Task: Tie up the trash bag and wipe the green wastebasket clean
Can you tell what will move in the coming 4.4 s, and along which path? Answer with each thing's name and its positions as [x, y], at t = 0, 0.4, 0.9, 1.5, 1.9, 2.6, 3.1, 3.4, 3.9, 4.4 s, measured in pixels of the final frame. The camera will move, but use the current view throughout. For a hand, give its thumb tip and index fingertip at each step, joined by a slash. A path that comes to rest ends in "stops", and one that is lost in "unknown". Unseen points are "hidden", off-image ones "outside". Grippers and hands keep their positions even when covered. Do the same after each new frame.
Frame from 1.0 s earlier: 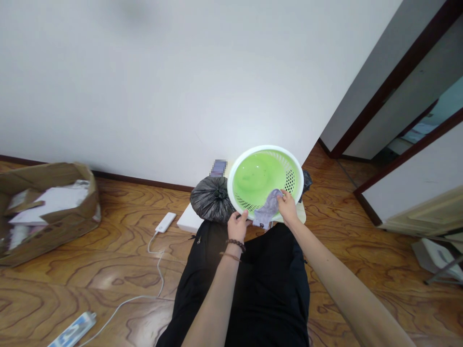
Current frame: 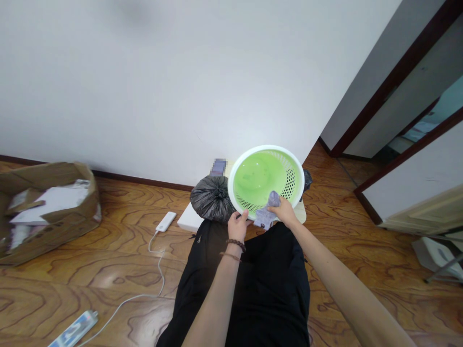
left hand: [248, 209]/[245, 211] [247, 210]/[245, 211] [247, 210]/[245, 211] [248, 210]/[245, 211] [249, 210]/[245, 211] [239, 207]/[234, 205] [243, 210]/[239, 210] unknown
right hand: [270, 207]/[273, 203] [269, 210]/[270, 206] [275, 213]/[268, 213] [271, 215]/[266, 213] [269, 224]/[265, 216] [278, 214]/[274, 213] [267, 223]/[264, 216] [268, 222]/[267, 218] [274, 220]/[272, 213] [275, 218]/[271, 211]

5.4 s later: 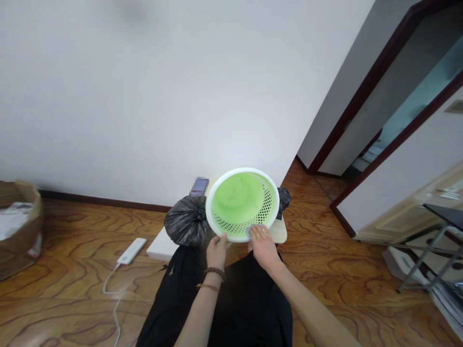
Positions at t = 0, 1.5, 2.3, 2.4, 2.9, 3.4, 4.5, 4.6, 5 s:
small grey-purple cloth: [251, 230] [248, 227] [231, 236] [230, 236] [231, 237] [241, 233] [242, 232] [249, 232] [243, 236]
right hand: [254, 240]/[248, 230] [246, 235]/[245, 227] [234, 245]/[232, 233] [236, 244]/[231, 234] [238, 244]/[233, 235] [248, 240]/[242, 235] [249, 238]/[243, 233] [254, 238]/[248, 233] [242, 250]/[239, 236]

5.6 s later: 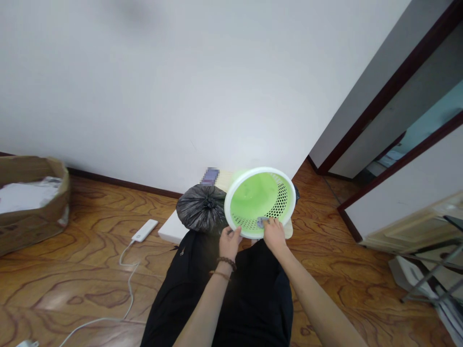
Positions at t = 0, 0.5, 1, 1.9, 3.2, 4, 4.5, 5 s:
small grey-purple cloth: [262, 223] [261, 220] [252, 226] [258, 222] [255, 221] [255, 222] [260, 221] [254, 226]
right hand: [267, 227]/[262, 223] [265, 226]/[261, 224] [256, 232]/[250, 228] [262, 228]/[256, 224] [253, 226]/[252, 225] [257, 225]/[254, 225] [262, 227]/[259, 226] [253, 239]/[250, 228]

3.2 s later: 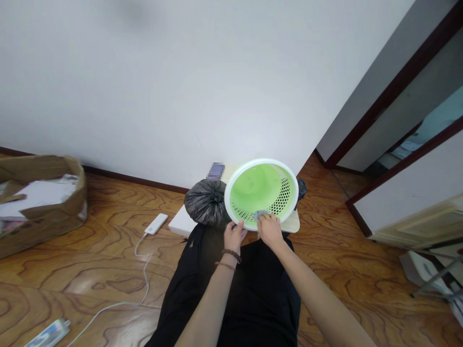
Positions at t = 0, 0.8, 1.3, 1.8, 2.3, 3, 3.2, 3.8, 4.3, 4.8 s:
small grey-purple cloth: [260, 215] [261, 216] [266, 214] [260, 219] [270, 211] [264, 218] [260, 218] [262, 215] [267, 211] [267, 214]
right hand: [258, 220]/[258, 219] [263, 219]/[259, 218] [268, 220]/[265, 220] [259, 233]/[256, 221] [271, 222]/[265, 219] [265, 220]/[263, 219] [260, 223]/[256, 221] [266, 214]/[264, 213] [267, 212]/[269, 209] [271, 216]/[270, 216]

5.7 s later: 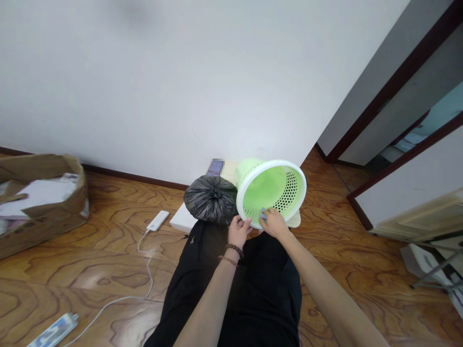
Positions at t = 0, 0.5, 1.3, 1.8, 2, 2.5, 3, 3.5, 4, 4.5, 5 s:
small grey-purple cloth: [263, 214] [265, 213] [262, 216] [269, 212] [283, 203] [259, 219] [260, 215] [257, 217] [266, 207] [256, 218] [266, 204]
right hand: [262, 218]/[263, 213] [268, 208]/[267, 211] [264, 220]/[261, 212] [273, 216]/[266, 214] [283, 210]/[278, 203] [263, 223]/[255, 215] [265, 221]/[260, 212] [264, 225]/[256, 215] [274, 213]/[268, 204] [259, 221]/[253, 214] [271, 209]/[264, 202]

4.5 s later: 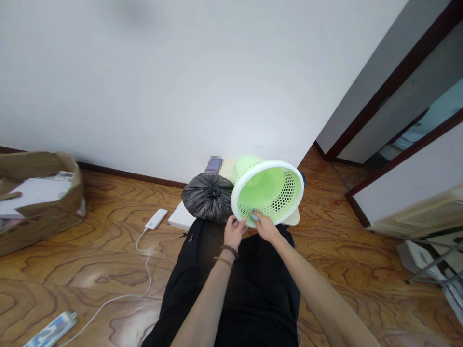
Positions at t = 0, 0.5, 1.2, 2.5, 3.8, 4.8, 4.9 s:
small grey-purple cloth: [255, 216] [264, 202] [257, 214] [253, 214] [252, 214] [266, 209] [266, 211]
right hand: [257, 219]/[251, 212] [269, 207]/[262, 199] [261, 221]/[253, 214] [256, 223]/[249, 213] [256, 224]/[248, 213] [269, 217]/[264, 209] [268, 219]/[264, 209]

